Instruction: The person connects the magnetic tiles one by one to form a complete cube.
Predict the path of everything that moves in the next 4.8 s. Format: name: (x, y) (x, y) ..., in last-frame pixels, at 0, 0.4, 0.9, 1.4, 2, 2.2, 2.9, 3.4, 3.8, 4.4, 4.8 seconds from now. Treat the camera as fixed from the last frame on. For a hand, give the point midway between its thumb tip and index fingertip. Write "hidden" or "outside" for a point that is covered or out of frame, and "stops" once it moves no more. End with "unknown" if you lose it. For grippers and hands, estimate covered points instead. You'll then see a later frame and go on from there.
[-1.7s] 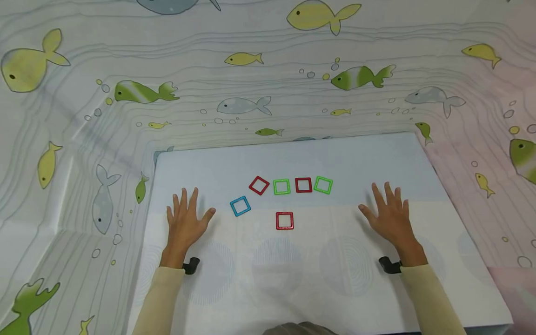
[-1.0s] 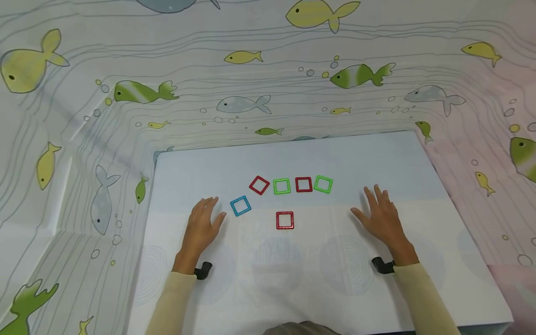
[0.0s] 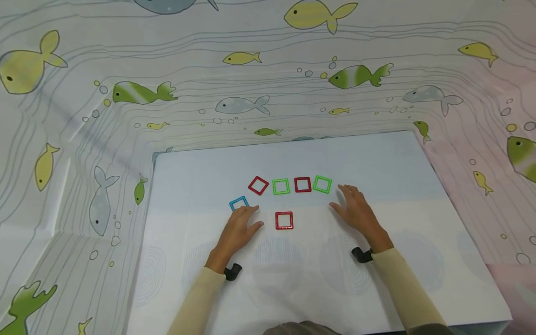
green square magnetic tile: (322, 184) (322, 184) (322, 184) (322, 184) (322, 184) (322, 185) (322, 186) (323, 188) (326, 190) (328, 195) (324, 200)
left hand: (255, 217) (265, 218) (270, 219) (272, 219) stops
right hand: (331, 196) (326, 194) (320, 191) (311, 189) (313, 186) (315, 185) (316, 186) (317, 189) (320, 190) (324, 194) (319, 199)

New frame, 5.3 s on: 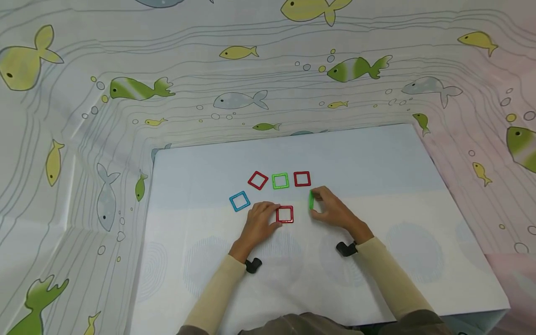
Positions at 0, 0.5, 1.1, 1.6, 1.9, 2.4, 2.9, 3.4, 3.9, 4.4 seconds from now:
green square magnetic tile: (312, 201) (302, 207) (295, 209) stops
left hand: (276, 215) (276, 215) (276, 215) (276, 215) (276, 215) (276, 215) (276, 215) (276, 217) (277, 215) (285, 205)
right hand: (307, 203) (297, 209) (291, 212) stops

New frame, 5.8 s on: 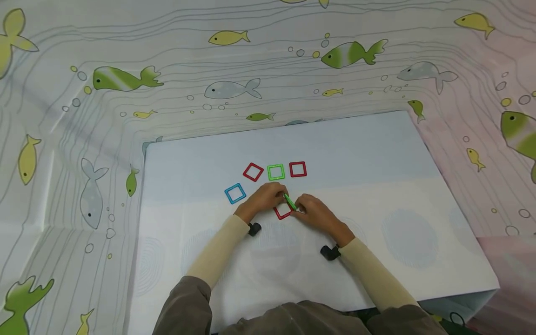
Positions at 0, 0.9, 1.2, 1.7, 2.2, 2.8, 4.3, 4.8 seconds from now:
left hand: (281, 199) (275, 205) (274, 208) (275, 210) stops

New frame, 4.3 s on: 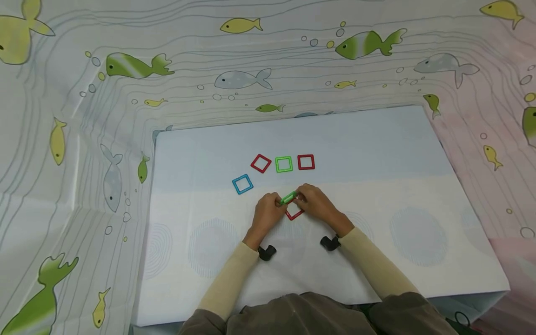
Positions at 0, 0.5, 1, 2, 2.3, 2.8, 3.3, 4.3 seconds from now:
right hand: (290, 200) (290, 200) (307, 180) (306, 156) (305, 156) (304, 158) (304, 159) (310, 161)

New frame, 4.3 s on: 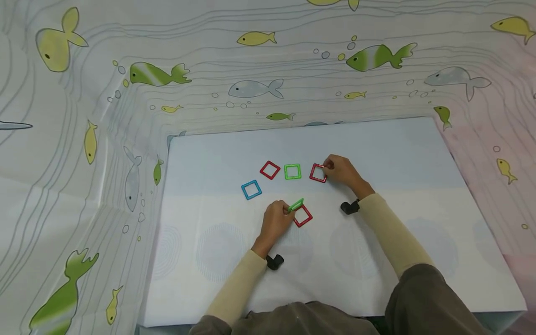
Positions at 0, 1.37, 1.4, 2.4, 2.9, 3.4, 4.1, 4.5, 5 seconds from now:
red square magnetic tile: (319, 173) (324, 192) (325, 193) (311, 204) stops
right hand: (320, 169) (327, 191) (326, 192) (313, 206) (312, 207) (310, 208) stops

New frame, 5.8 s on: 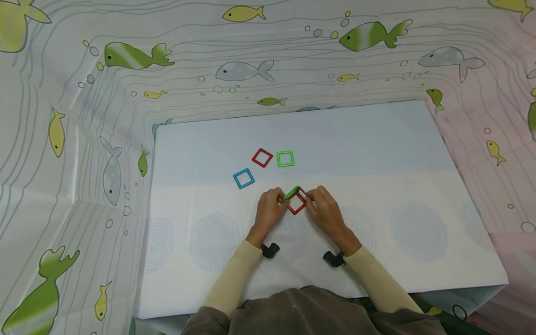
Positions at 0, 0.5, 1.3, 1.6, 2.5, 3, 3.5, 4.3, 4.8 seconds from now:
green square magnetic tile: (291, 193) (291, 193) (292, 194) (292, 194) (292, 192) (290, 196) (290, 197) (285, 204) (288, 211)
red square magnetic tile: (302, 195) (302, 194) (303, 195) (303, 195) (304, 193) (303, 194) (302, 195) (295, 195) (287, 195)
left hand: (282, 201) (282, 201) (283, 202) (285, 201) (295, 183) (290, 190) (288, 191) (281, 198) (277, 208)
right hand: (302, 197) (301, 198) (303, 202) (303, 202) (304, 203) (303, 201) (306, 200) (294, 216) (297, 208)

